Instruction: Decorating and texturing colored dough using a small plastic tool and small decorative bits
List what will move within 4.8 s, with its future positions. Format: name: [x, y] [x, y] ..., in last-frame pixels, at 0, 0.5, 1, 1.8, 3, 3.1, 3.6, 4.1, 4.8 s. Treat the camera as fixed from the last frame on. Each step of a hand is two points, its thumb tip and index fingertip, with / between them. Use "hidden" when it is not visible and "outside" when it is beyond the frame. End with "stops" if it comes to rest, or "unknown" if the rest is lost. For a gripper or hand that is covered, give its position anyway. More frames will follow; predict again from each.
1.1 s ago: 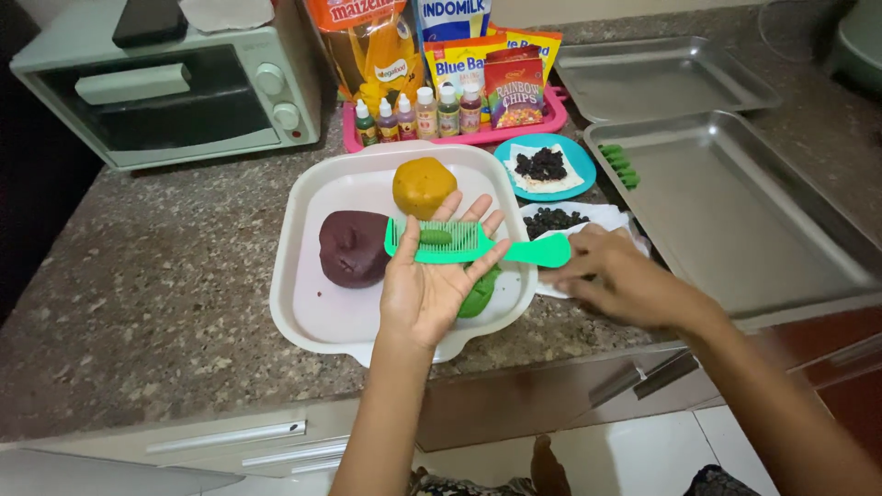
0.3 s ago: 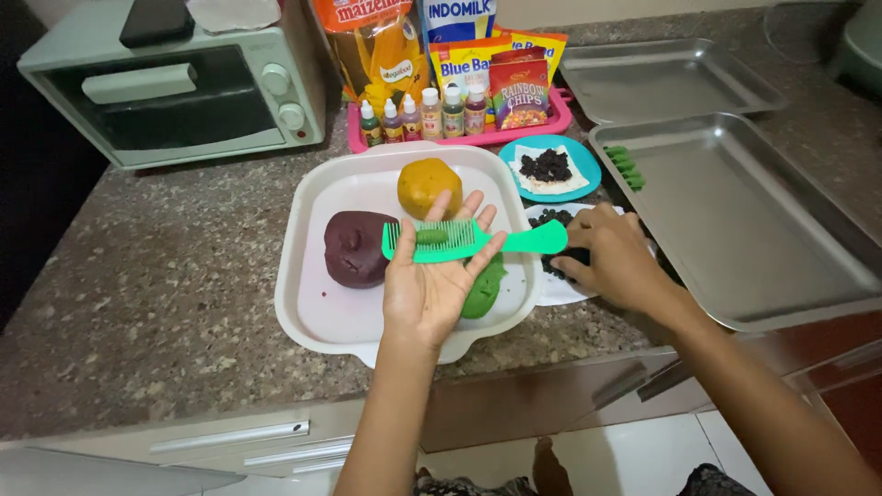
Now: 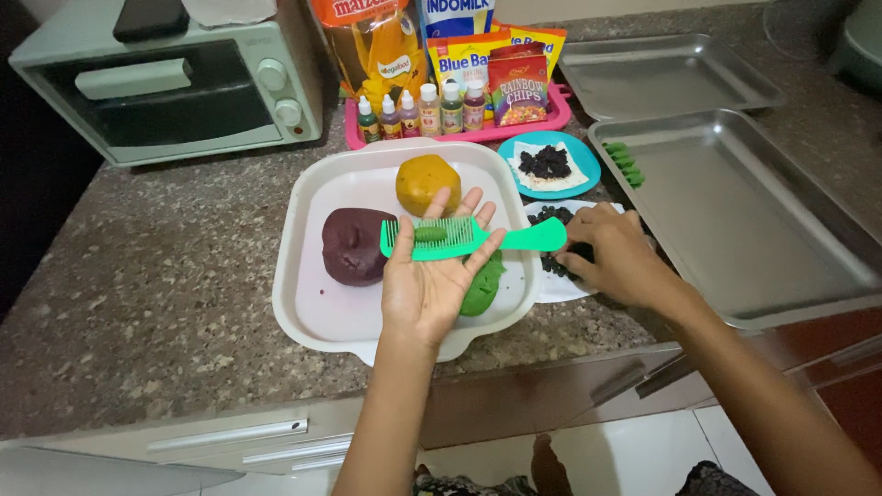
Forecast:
left hand: [403, 215]/[447, 192] [403, 216]/[445, 192] [404, 216]/[446, 193] [408, 216]/[448, 193] [412, 210]/[451, 190] [408, 211]/[446, 191] [399, 212]/[438, 189] [403, 211]/[442, 190] [422, 201]/[466, 184]
right hand: [563, 261]/[565, 259] [571, 262]/[562, 263] [573, 284]/[570, 280] [487, 244]/[489, 228] [493, 221]/[495, 201] [539, 217]/[541, 221] [554, 269]/[552, 274] [573, 258]/[573, 264] [442, 232]/[445, 227]

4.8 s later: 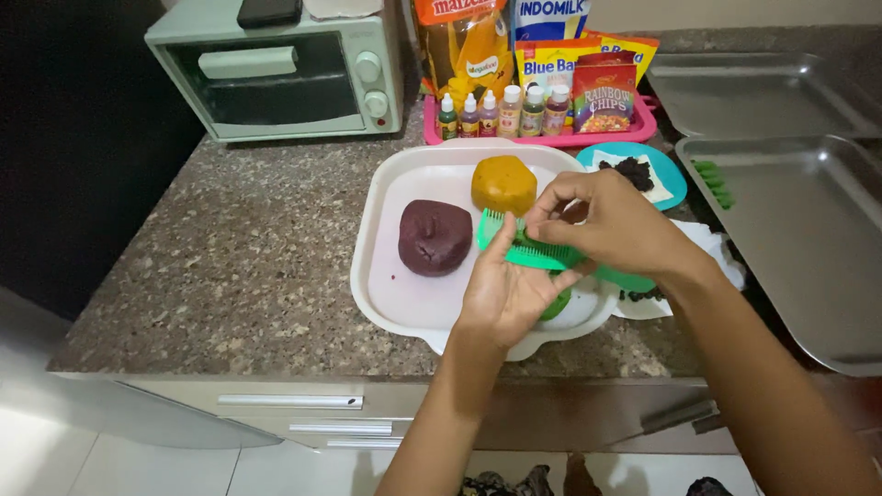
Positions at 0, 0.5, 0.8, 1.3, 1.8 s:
green plastic comb: [555, 256] [535, 254] [553, 248] stops
left hand: [508, 204]/[555, 192] [506, 207]/[538, 218] [505, 198]/[540, 218] [500, 196]/[547, 206] [497, 209]/[541, 193]
right hand: [529, 237]/[532, 233] [525, 238]/[519, 225] stops

